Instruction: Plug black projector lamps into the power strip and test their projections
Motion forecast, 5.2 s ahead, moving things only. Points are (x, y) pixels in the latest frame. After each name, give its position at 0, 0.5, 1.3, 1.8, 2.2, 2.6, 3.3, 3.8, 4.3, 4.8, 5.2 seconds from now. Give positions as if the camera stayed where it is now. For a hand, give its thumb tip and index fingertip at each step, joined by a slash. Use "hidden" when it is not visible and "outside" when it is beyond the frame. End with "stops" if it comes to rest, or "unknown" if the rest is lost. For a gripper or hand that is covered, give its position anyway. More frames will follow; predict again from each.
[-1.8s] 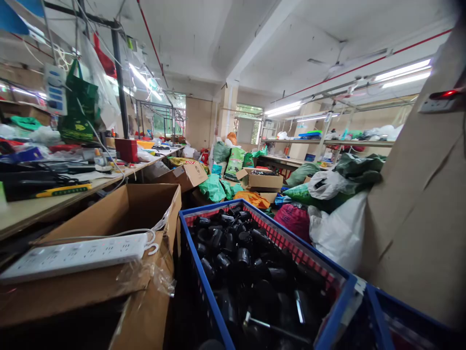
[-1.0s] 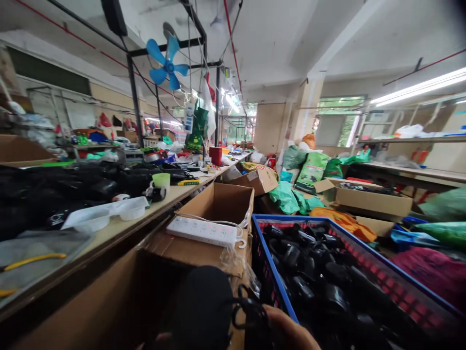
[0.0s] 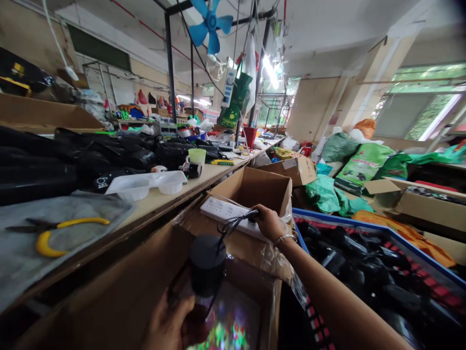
black projector lamp with cord: (207, 267) (206, 256) (204, 258) (206, 255) (206, 255) (206, 254) (207, 251) (207, 250) (208, 251) stops
left hand: (197, 295)/(185, 289) (193, 287)/(184, 274) (187, 289)/(180, 275) (188, 287)/(181, 273) (186, 288)/(181, 271) (186, 286)/(180, 274) (188, 284)/(182, 273) stops

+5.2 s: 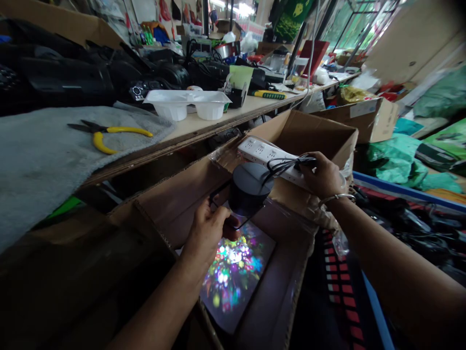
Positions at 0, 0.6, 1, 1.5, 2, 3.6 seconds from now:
black projector lamp with cord: (250, 191) (251, 192) (250, 191) (250, 192) (254, 196) outside
left hand: (232, 210)/(226, 198) (231, 210)/(225, 198) (232, 210)/(226, 196) (232, 211)/(228, 198) (235, 207)/(226, 195) outside
right hand: (302, 166)/(301, 157) (302, 166)/(301, 157) (301, 166)/(301, 157) (301, 166)/(301, 157) (310, 155)/(306, 153) unknown

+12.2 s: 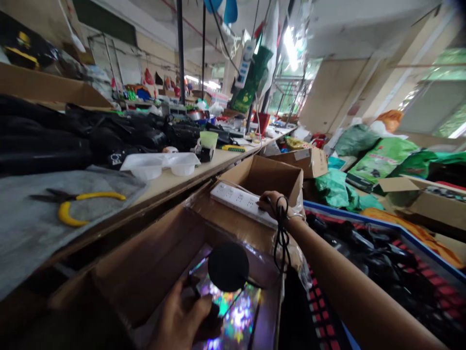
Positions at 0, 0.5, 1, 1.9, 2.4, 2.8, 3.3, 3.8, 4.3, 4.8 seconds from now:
black projector lamp with cord: (227, 270) (216, 251) (220, 253) (223, 255) stops

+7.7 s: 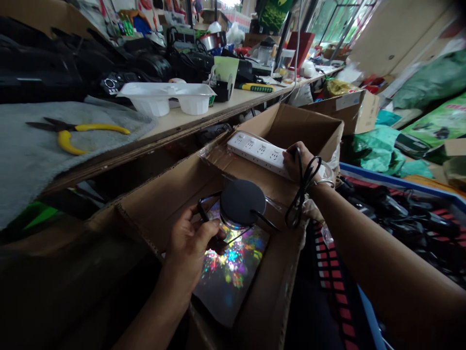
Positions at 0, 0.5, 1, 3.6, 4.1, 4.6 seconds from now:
black projector lamp with cord: (242, 204) (242, 204) (242, 205) outside outside outside
right hand: (284, 154)/(288, 154) (284, 155)/(288, 154) (286, 155)/(288, 154) outside unknown

